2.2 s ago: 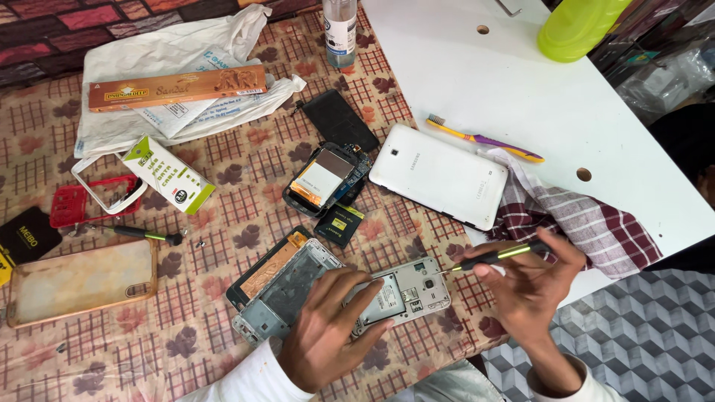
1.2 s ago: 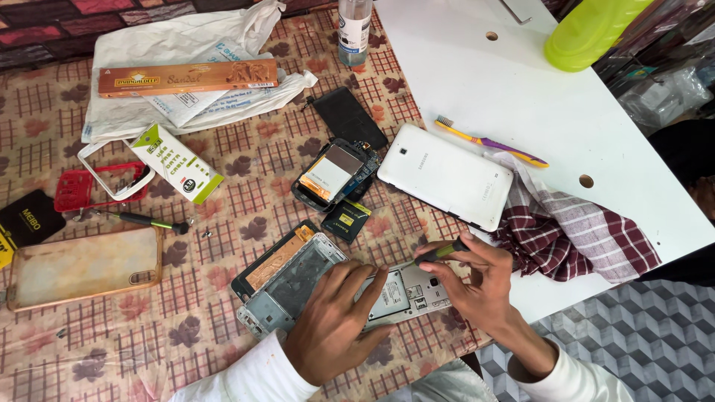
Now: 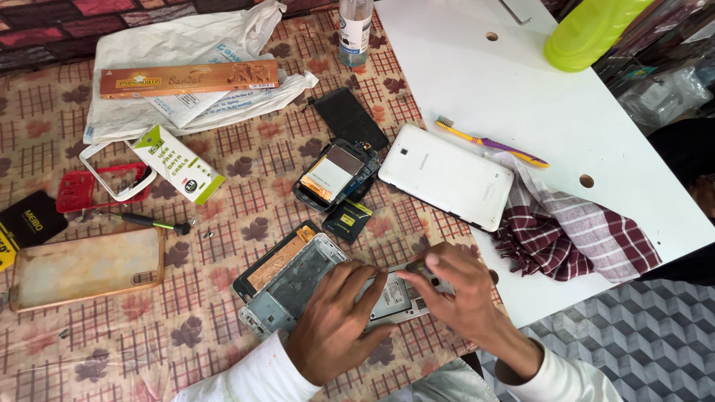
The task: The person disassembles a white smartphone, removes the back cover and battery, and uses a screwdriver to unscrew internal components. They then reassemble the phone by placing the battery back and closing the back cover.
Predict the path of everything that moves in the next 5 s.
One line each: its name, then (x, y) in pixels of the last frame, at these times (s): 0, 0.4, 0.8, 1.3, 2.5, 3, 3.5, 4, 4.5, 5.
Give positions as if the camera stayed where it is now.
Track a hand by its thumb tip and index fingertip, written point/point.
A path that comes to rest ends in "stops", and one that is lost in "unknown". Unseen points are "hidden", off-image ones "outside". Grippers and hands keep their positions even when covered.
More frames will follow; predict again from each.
black and green precision screwdriver: (416, 266) (407, 273) (400, 268) (410, 265) (413, 258) (418, 261) (430, 257) (370, 266) (315, 265) (307, 259)
left hand: (391, 334)/(382, 275) (391, 332)/(381, 275) (390, 332)/(382, 276) (392, 334)/(383, 277) (391, 333)/(383, 277) (391, 332)/(380, 274) (396, 329)/(385, 268) (293, 262)/(276, 248) (228, 260)/(243, 253) (229, 265)/(255, 257)
right hand: (403, 272)/(428, 245) (403, 278)/(408, 270) (412, 277)/(409, 261) (397, 275)/(416, 245) (404, 275)/(429, 253) (411, 270)/(438, 250) (416, 267)/(451, 238) (365, 293)/(364, 237) (313, 282)/(321, 240) (309, 273)/(319, 237)

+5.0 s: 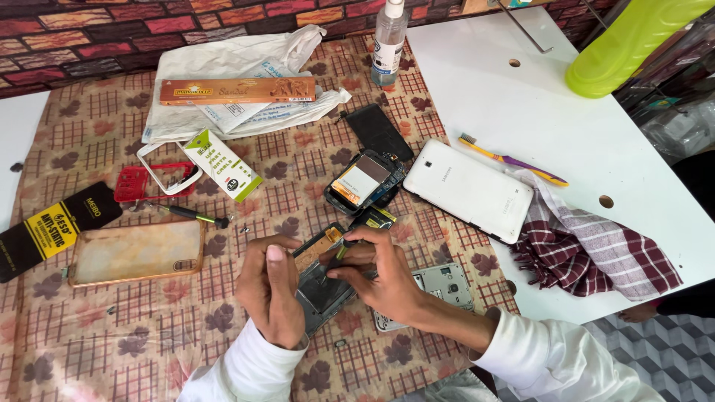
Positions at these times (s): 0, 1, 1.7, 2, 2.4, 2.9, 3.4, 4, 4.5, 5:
black and green precision screwdriver: (338, 255) (471, 261) (467, 269) (467, 270) (466, 270) (467, 271) (467, 272) (466, 280) stops
left hand: (272, 250)/(294, 247) (409, 308)/(415, 278) (411, 309)/(413, 294) (411, 309)/(411, 295) (413, 313)/(413, 301) (417, 316)/(414, 302) (413, 312)/(410, 302) (411, 312)/(405, 306) stops
right hand: (338, 268)/(350, 234) (463, 273)/(508, 234) (456, 278)/(503, 242) (456, 279)/(503, 242) (456, 280)/(503, 240) (457, 280)/(503, 241) (457, 281)/(503, 241) (458, 290)/(507, 255) (455, 290)/(505, 258) (453, 290)/(504, 260)

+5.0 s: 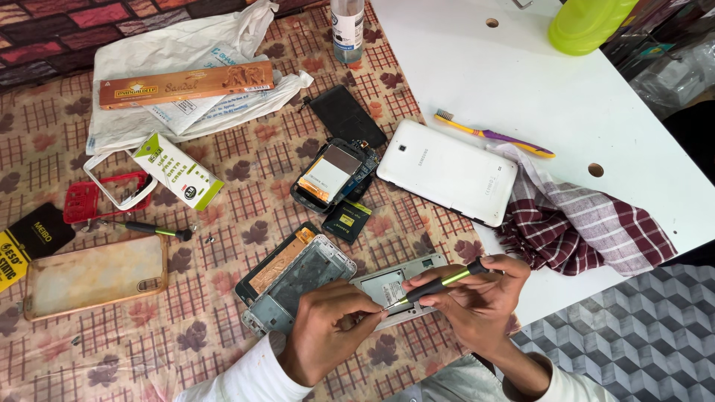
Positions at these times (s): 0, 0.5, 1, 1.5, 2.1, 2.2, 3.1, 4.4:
black and green precision screwdriver: (439, 284) (440, 286) (442, 285) (443, 285) (445, 290) (445, 290) (443, 289) (478, 302)
left hand: (382, 314)/(378, 310) (384, 315)/(379, 311) (384, 316)/(380, 308) (384, 318)/(381, 308) (385, 318)/(381, 310) (386, 318)/(382, 310) (386, 318)/(382, 310) (398, 340)/(389, 282)
right hand: (429, 292)/(480, 258) (430, 294)/(480, 262) (434, 293)/(485, 261) (435, 293)/(488, 258) (438, 295)/(500, 261) (439, 296)/(499, 262) (436, 297)/(492, 262) (473, 314)/(528, 288)

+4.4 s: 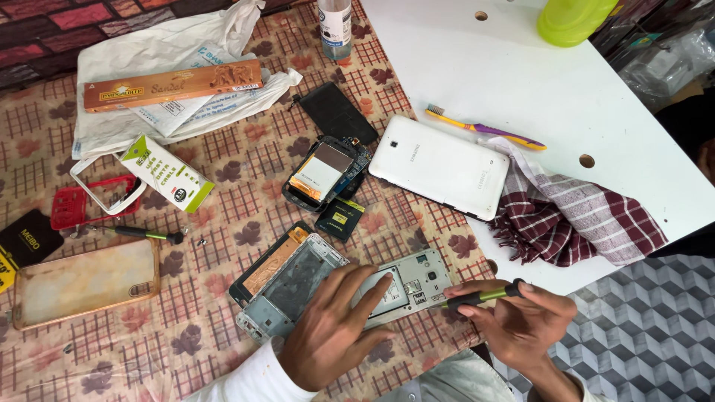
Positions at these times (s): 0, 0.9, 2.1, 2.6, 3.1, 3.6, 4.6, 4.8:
black and green precision screwdriver: (471, 298) (443, 307) (426, 302) (408, 307) (409, 310) (409, 316) (414, 323) (413, 321)
right hand: (467, 310)/(520, 282) (436, 317)/(475, 298) (404, 328)/(430, 305) (401, 332)/(418, 303) (402, 322)/(414, 300) (383, 332)/(407, 312) (392, 324)/(413, 320) (393, 337)/(424, 325)

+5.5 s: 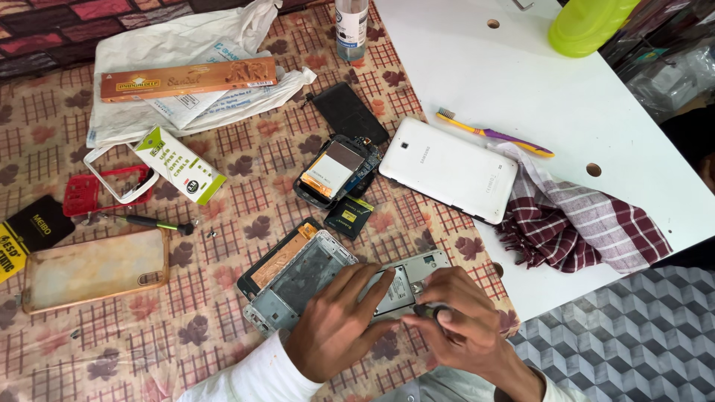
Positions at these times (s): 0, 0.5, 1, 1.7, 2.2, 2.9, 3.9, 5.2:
black and green precision screwdriver: (428, 312) (433, 302) (472, 271) (325, 264) (305, 264) (348, 250) (436, 265) (433, 273)
left hand: (389, 328)/(388, 272) (391, 329)/(388, 272) (370, 292)/(364, 271) (216, 264)/(255, 269) (218, 266)/(261, 272) (273, 258)/(290, 259) (377, 295)/(371, 279) (374, 297)/(368, 286)
right hand: (404, 313)/(437, 303) (413, 316)/(452, 295) (451, 286)/(509, 256) (327, 279)/(340, 244) (310, 275)/(320, 244) (347, 264)/(381, 222) (434, 275)/(488, 249) (429, 286)/(481, 259)

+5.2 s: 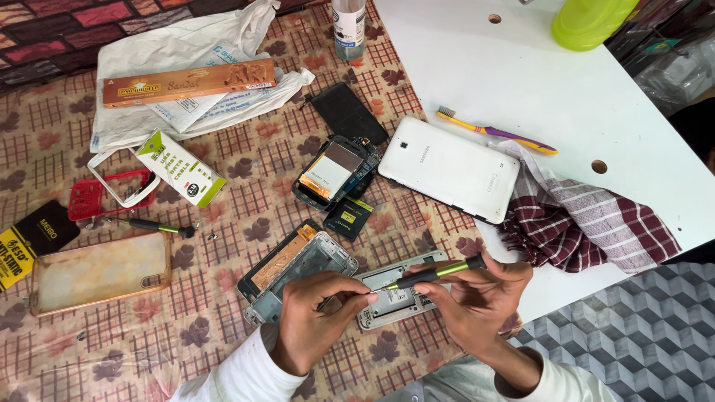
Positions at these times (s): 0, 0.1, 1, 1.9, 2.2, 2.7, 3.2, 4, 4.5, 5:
black and green precision screwdriver: (431, 274) (432, 274) (432, 278) (402, 305) (402, 305) (436, 273) stops
left hand: (372, 297)/(366, 287) (372, 297)/(366, 287) (345, 287)/(350, 237) (368, 337)/(375, 253) (366, 335)/(375, 254) (377, 323)/(378, 279) (376, 311)/(378, 293) (381, 312)/(376, 297) (374, 305)/(373, 296) (374, 304)/(375, 296)
right hand: (428, 286)/(480, 259) (428, 285)/(480, 258) (431, 289)/(474, 253) (405, 323)/(427, 285) (405, 322)/(426, 283) (432, 283)/(482, 250) (433, 282)/(482, 250) (434, 282)/(483, 252) (434, 287)/(485, 256) (436, 287)/(489, 256)

